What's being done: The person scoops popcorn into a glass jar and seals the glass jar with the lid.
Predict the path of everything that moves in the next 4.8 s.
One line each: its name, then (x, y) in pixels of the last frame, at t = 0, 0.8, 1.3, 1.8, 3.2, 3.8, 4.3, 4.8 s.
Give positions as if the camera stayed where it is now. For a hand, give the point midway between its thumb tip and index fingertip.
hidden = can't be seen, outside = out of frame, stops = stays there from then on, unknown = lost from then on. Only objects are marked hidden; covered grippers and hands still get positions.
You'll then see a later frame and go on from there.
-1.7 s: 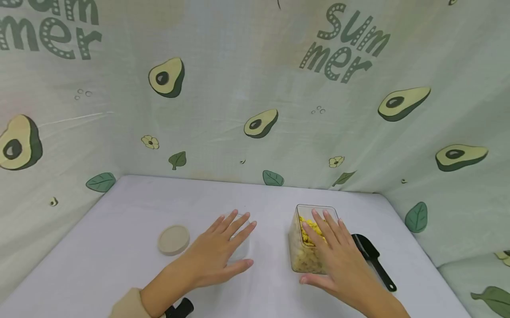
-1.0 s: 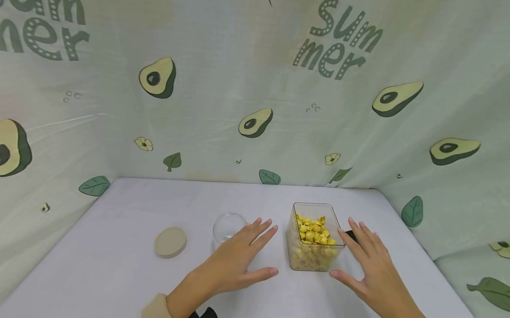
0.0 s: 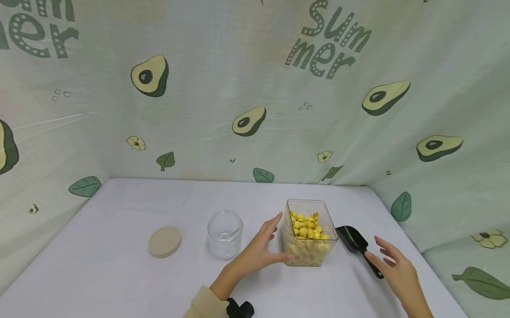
black plastic scoop: (358, 246) (358, 244) (359, 242) (365, 245) (355, 196) (358, 199) (360, 207) (357, 213)
left hand: (289, 236) (293, 228) (295, 227) (296, 227) stops
right hand: (376, 248) (380, 272) (380, 276) (390, 270) (387, 206) (370, 206) (358, 207) (348, 209)

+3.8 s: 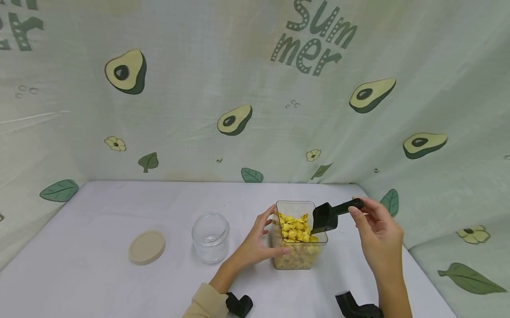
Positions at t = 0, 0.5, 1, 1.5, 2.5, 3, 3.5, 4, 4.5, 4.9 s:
black plastic scoop: (332, 214) (328, 219) (326, 221) (323, 222) (317, 225) stops
right hand: (358, 206) (345, 207) (335, 209) (331, 209) (320, 216) (323, 214) (334, 210) (339, 212) (342, 216) (345, 222)

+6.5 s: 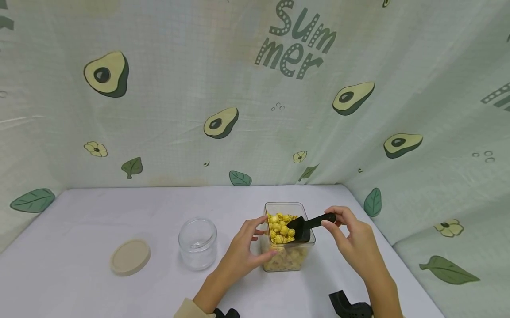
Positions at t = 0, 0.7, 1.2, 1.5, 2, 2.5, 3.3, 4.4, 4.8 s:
scoopful of yellow popcorn: hidden (282, 228) (281, 229) (281, 229) (282, 227) (281, 226) (281, 224) (283, 221) (285, 218)
right hand: (330, 222) (318, 222) (317, 222) (316, 222) (319, 218) (320, 218) (321, 218) (326, 218) (328, 217)

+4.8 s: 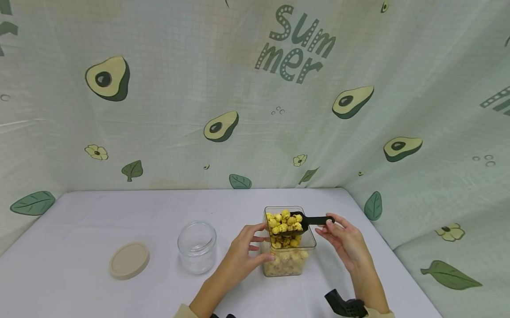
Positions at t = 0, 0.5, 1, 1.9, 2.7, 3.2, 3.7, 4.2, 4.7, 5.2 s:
black plastic scoop: (302, 222) (300, 221) (303, 221) (307, 217) (307, 214) (307, 213) (298, 211) (279, 208) (258, 206) (252, 210)
scoopful of yellow popcorn: (285, 222) (283, 222) (286, 221) (291, 216) (291, 212) (290, 210) (280, 209) (263, 206) (241, 206) (235, 211)
left hand: (273, 244) (273, 243) (273, 243) (272, 243) (265, 238) (239, 242) (195, 240) (185, 240) (186, 246) (190, 247)
right hand: (328, 220) (326, 220) (329, 220) (336, 217) (338, 216) (339, 215) (329, 213) (309, 206) (287, 204) (281, 207)

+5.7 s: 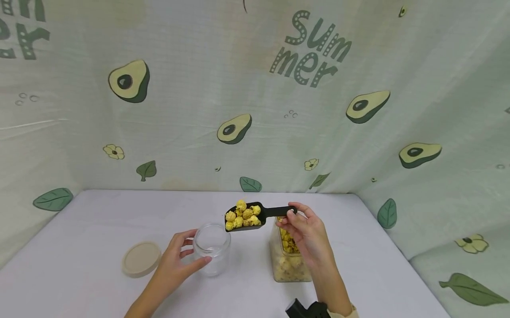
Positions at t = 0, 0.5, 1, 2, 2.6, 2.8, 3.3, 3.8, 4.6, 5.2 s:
black plastic scoop: (260, 215) (257, 219) (254, 222) (250, 224) (247, 225) (248, 225) (258, 220) (288, 206) (317, 206) (323, 211)
scoopful of yellow popcorn: (243, 216) (240, 222) (237, 227) (220, 244) (215, 260) stops
left hand: (204, 247) (205, 248) (205, 248) (205, 248) (205, 248) (205, 248) (205, 247) (203, 247) (219, 249) (268, 258)
right hand: (289, 211) (285, 213) (281, 215) (280, 216) (271, 219) (272, 219) (286, 214) (324, 205) (355, 203) (348, 202)

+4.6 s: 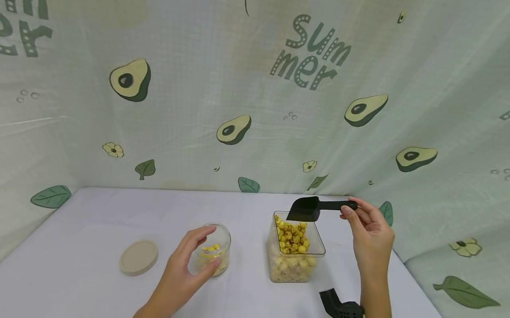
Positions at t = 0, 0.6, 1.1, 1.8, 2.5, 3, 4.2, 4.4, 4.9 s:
black plastic scoop: (315, 208) (321, 212) (320, 220) (313, 220) (309, 224) (308, 233) stops
left hand: (217, 248) (266, 258) (279, 245) stops
right hand: (352, 205) (345, 204) (336, 204) (320, 210) (313, 215) (313, 220) (327, 217) (322, 219) (331, 217)

